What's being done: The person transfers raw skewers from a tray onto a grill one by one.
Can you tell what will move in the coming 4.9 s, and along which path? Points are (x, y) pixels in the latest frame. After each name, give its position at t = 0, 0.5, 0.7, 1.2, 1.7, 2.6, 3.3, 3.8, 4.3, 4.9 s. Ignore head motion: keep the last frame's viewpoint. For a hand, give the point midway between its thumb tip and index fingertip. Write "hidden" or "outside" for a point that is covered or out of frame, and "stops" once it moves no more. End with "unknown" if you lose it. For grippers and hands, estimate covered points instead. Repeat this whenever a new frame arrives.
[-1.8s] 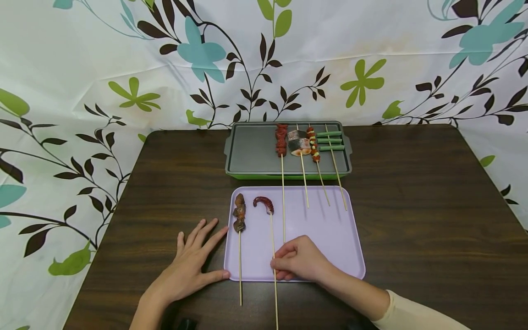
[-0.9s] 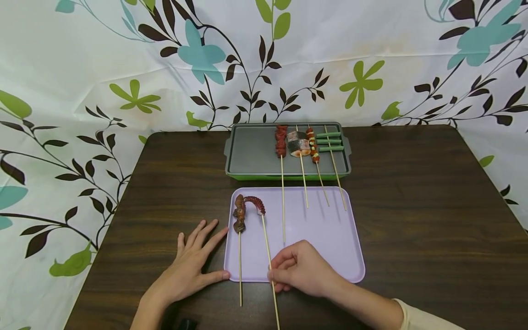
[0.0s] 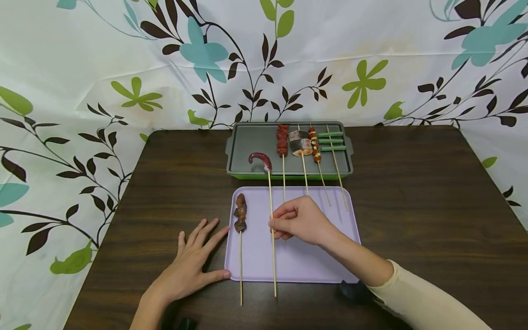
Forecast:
red octopus tentacle skewer: (271, 202) (271, 192) (272, 190) (272, 176) (271, 171) (271, 166) stops
right hand: (267, 228) (267, 210) (268, 207) (268, 192) (266, 182) (268, 178) (268, 177) (269, 182) (265, 209) (241, 271)

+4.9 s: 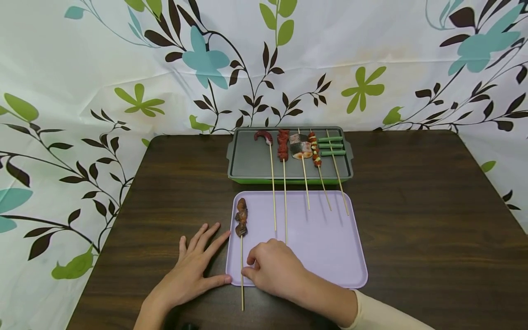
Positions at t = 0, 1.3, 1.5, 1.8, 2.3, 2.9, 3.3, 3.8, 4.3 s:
brown meat skewer: (242, 236) (244, 235) (244, 235) (246, 237) (245, 238) (242, 230) (245, 216) (249, 200) (249, 186)
right hand: (242, 274) (240, 272) (240, 273) (241, 275) (243, 278) (241, 272) (243, 257) (247, 237) (245, 219)

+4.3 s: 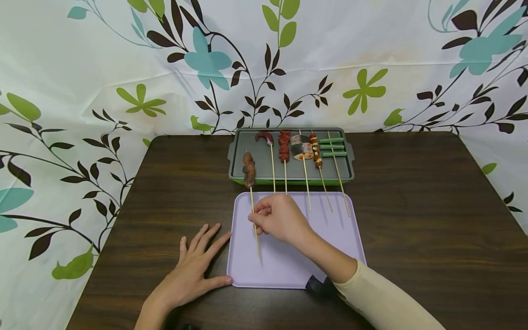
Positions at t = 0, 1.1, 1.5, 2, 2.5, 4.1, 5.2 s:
brown meat skewer: (251, 187) (251, 169) (251, 166) stops
right hand: (247, 220) (247, 198) (247, 192) (248, 189) (248, 187) (250, 187) (263, 209)

